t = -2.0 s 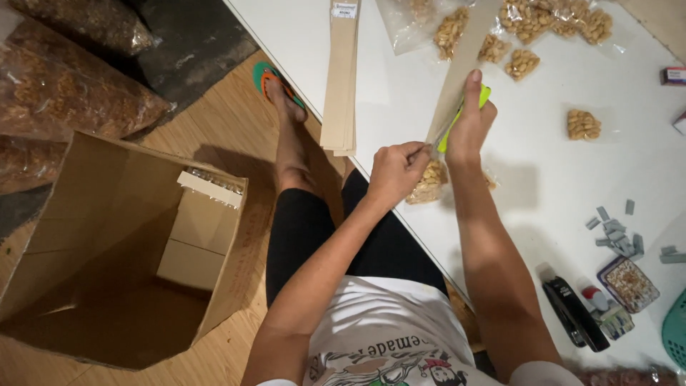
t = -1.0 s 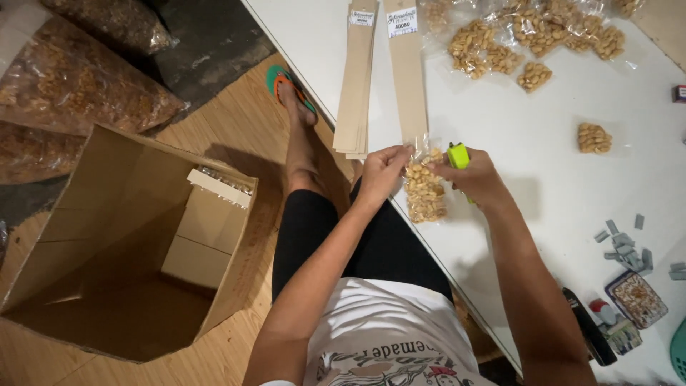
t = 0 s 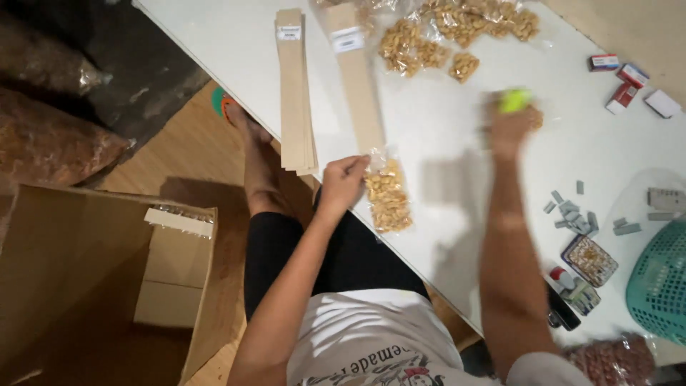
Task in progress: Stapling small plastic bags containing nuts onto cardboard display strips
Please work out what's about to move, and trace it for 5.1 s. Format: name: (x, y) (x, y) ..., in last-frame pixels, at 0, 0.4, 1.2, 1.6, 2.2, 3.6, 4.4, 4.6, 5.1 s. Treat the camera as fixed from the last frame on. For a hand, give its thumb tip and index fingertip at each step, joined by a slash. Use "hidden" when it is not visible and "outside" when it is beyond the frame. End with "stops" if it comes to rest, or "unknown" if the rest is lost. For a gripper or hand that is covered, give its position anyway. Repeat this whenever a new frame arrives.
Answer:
lime green stapler: (512, 103) (527, 116) (422, 113) (405, 110) (415, 81) (395, 93) (456, 83) (411, 113) (420, 87)
labelled cardboard display strip: (367, 113) (361, 123) (370, 111) (387, 107) (353, 136) (381, 106) (372, 139) (374, 131) (395, 124)
small bag of nuts: (534, 118) (480, 112) (383, 164) (387, 167) (370, 168) hidden hidden hidden hidden
small bag of nuts: (432, 55) (432, 55) (432, 55) (432, 55) (432, 55) (432, 55) (413, 107) (380, 144) (396, 145)
left hand: (367, 159)/(373, 161) (361, 155)/(363, 157) (370, 152)/(374, 151) (380, 156)/(386, 152) (346, 152)/(344, 147) (376, 138)/(381, 134) (358, 140)/(365, 137) (358, 128)/(367, 130) (382, 127)/(387, 125)
right hand: (492, 95)/(522, 106) (504, 123)/(505, 117) (413, 96)/(404, 99) (398, 70)/(390, 94) (412, 90)/(421, 69) (397, 46)/(382, 73) (429, 92)/(427, 78) (386, 121)/(387, 113) (417, 29)/(420, 58)

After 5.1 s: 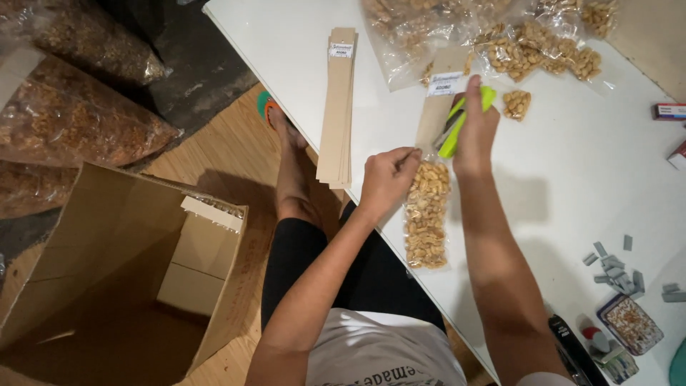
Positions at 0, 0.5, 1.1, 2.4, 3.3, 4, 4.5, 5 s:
lime green stapler: (463, 122) (466, 100) (479, 158) (466, 57) (485, 111) (523, 225) (531, 223) (470, 171)
labelled cardboard display strip: (432, 155) (419, 161) (410, 174) (418, 195) (421, 203) (425, 219) (426, 220) (433, 222)
small bag of nuts: (516, 104) (516, 104) (436, 165) (415, 177) (418, 187) (425, 211) (422, 213) hidden
small bag of nuts: hidden hidden hidden hidden (506, 157) (518, 184) (510, 204) (430, 197)
small bag of nuts: hidden hidden hidden hidden (561, 148) (563, 173) stops
small bag of nuts: hidden hidden hidden hidden (551, 121) (555, 137) stops
small bag of nuts: hidden hidden hidden hidden (578, 121) (598, 146) stops
left hand: (418, 157)/(424, 155) (403, 158)/(408, 159) (382, 138)/(394, 153) (396, 165)/(396, 174) (395, 174)/(395, 167) (409, 185)/(405, 174) (408, 182)/(412, 175) (413, 178)/(419, 176)
right hand: (468, 68)/(466, 92) (444, 80)/(452, 90) (450, 158)/(452, 157) (459, 62)/(470, 40) (488, 123)/(477, 89) (525, 225)/(525, 212) (522, 232)/(527, 213) (444, 175)/(446, 159)

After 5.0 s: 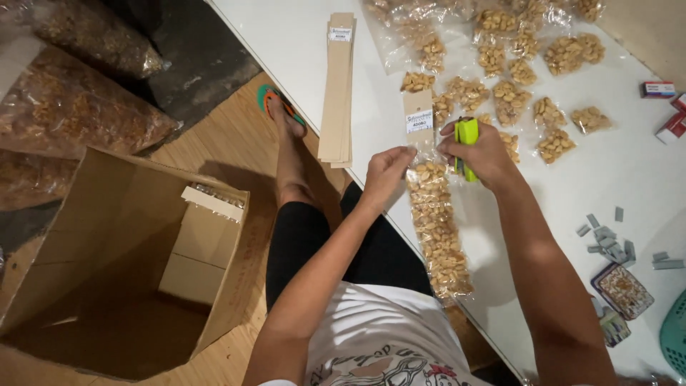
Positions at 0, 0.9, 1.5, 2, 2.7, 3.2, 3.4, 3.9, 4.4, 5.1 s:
lime green stapler: (466, 145) (464, 129) (534, 155) (471, 135) (470, 124) (502, 173) (514, 192) (504, 190) (423, 149) (448, 139)
labelled cardboard display strip: (431, 195) (440, 202) (432, 209) (438, 209) (443, 205) (187, 205) (189, 215) (206, 230) stops
labelled cardboard display strip: (338, 89) (338, 89) (338, 89) (338, 89) (338, 89) (338, 89) (338, 89) (338, 89) (326, 72) (407, 78)
small bag of nuts: (428, 172) (439, 182) (426, 184) hidden hidden hidden hidden hidden hidden hidden
small bag of nuts: (507, 146) (507, 146) (490, 154) (436, 168) (436, 179) (135, 263) hidden hidden hidden hidden
small bag of nuts: (456, 161) (456, 161) (456, 161) (456, 161) (456, 161) (456, 161) (456, 161) (456, 161) (438, 166) (415, 173)
left hand: (412, 152)/(418, 152) (427, 161)/(433, 161) (409, 156)/(414, 153) (424, 149)/(429, 151) (433, 166)/(441, 160) (164, 224)/(180, 229) (173, 229)/(167, 215) (333, 137)/(324, 143) (326, 120)/(321, 119) (406, 152)/(399, 137)
right hand: (441, 150)/(443, 135) (457, 95)/(453, 110) (504, 167)/(508, 157) (443, 145)/(446, 127) (479, 84)/(481, 100) unknown

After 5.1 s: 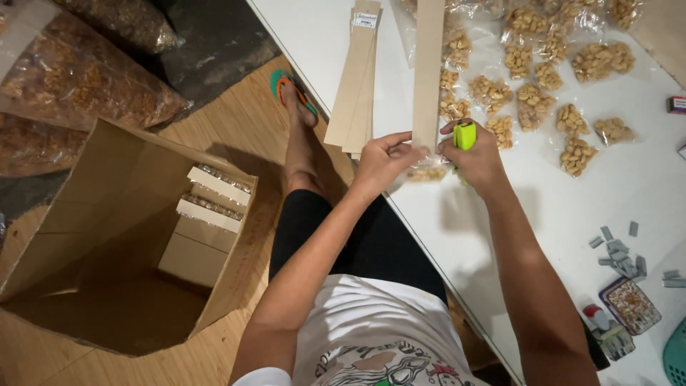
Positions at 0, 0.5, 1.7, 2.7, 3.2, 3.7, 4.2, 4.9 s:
lime green stapler: (464, 139) (471, 146) (476, 128) (474, 174) (490, 128) (501, 110) (479, 162) (485, 131)
labelled cardboard display strip: (428, 73) (426, 79) (450, 85) (411, 70) (498, 73) (427, 94) (413, 85) (482, 86)
small bag of nuts: (499, 131) (499, 131) (499, 131) (499, 131) (480, 141) (459, 153) (435, 166) (450, 176)
left hand: (421, 149)/(414, 134) (420, 148)/(416, 140) (422, 157)/(425, 153) (421, 138)/(420, 137) (450, 154)/(452, 149) (429, 166)/(429, 156) (409, 150)/(413, 144) (443, 161)/(444, 156)
right hand: (444, 150)/(444, 132) (438, 151)/(445, 128) (465, 107)/(461, 113) (446, 159)/(454, 157) (520, 58)/(505, 75) (473, 107)/(484, 103) (451, 169)/(463, 170) (515, 79)/(498, 94)

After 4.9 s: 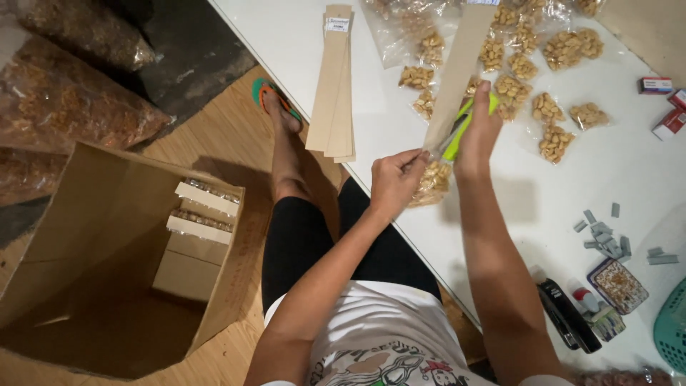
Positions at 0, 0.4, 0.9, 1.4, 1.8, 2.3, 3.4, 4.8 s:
lime green stapler: (463, 128) (462, 128) (542, 145) (462, 134) (446, 120) (520, 121) (470, 125) (454, 127)
labelled cardboard display strip: (457, 84) (446, 98) (406, 108) (407, 98) (433, 104) (395, 121) (414, 117) (408, 122)
small bag of nuts: (433, 175) (437, 181) (420, 180) hidden hidden hidden hidden hidden
small bag of nuts: (555, 143) (555, 143) (485, 160) (416, 175) (430, 178) (417, 179) hidden hidden
small bag of nuts: (547, 107) (547, 107) (547, 107) (547, 107) (547, 107) (546, 111) (424, 172) hidden
left hand: (425, 160)/(425, 156) (421, 167)/(425, 163) (401, 156)/(401, 147) (405, 151)/(409, 151) (417, 160)/(423, 154) (397, 158)/(400, 158) (414, 146)/(419, 148) (407, 137)/(412, 140)
right hand: (486, 75)/(472, 91) (464, 101)/(463, 108) (510, 144)/(512, 137) (448, 126)/(446, 130) (453, 85)/(439, 101) (514, 133)/(539, 112) (457, 110)/(457, 117) (429, 132)/(432, 120)

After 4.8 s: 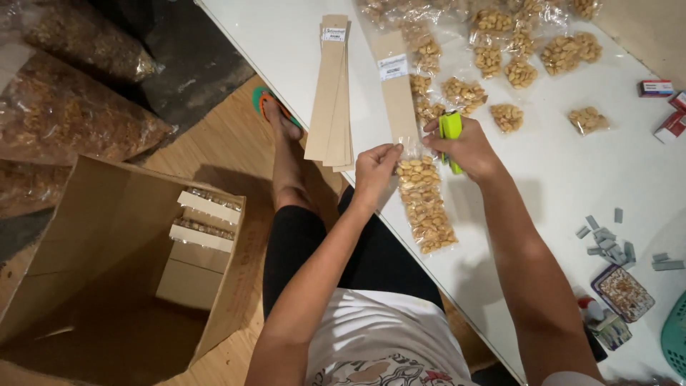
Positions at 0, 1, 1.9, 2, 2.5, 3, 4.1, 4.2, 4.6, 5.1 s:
lime green stapler: (450, 135) (541, 114) (460, 120) (469, 111) (434, 118) (483, 142) (447, 110) (447, 108) (481, 85) (452, 151)
labelled cardboard display strip: (404, 131) (402, 154) (414, 147) (421, 145) (420, 159) (411, 169) (432, 165) (431, 167) (415, 182) (422, 176)
small bag of nuts: (506, 117) (506, 117) (419, 165) (423, 166) (428, 171) (416, 175) hidden hidden hidden hidden
small bag of nuts: (463, 94) (463, 94) (463, 94) (463, 94) (463, 94) (463, 94) hidden hidden (455, 96) (416, 156)
left hand: (404, 146)/(408, 149) (393, 154)/(400, 158) (405, 142)/(412, 142) (411, 143)/(417, 142) (409, 151)/(414, 151) (395, 150)/(398, 149) (417, 145)/(432, 144) (415, 150)/(426, 151) (389, 152)/(396, 155) (397, 136)/(406, 133)
right hand: (426, 140)/(428, 128) (525, 122)/(542, 120) (442, 108)/(441, 115) (471, 71)/(464, 91) (427, 72)/(430, 92) (476, 148)/(484, 130) (458, 62)/(454, 93) (450, 66)/(444, 87) (458, 99)/(473, 99) (426, 155)/(432, 154)

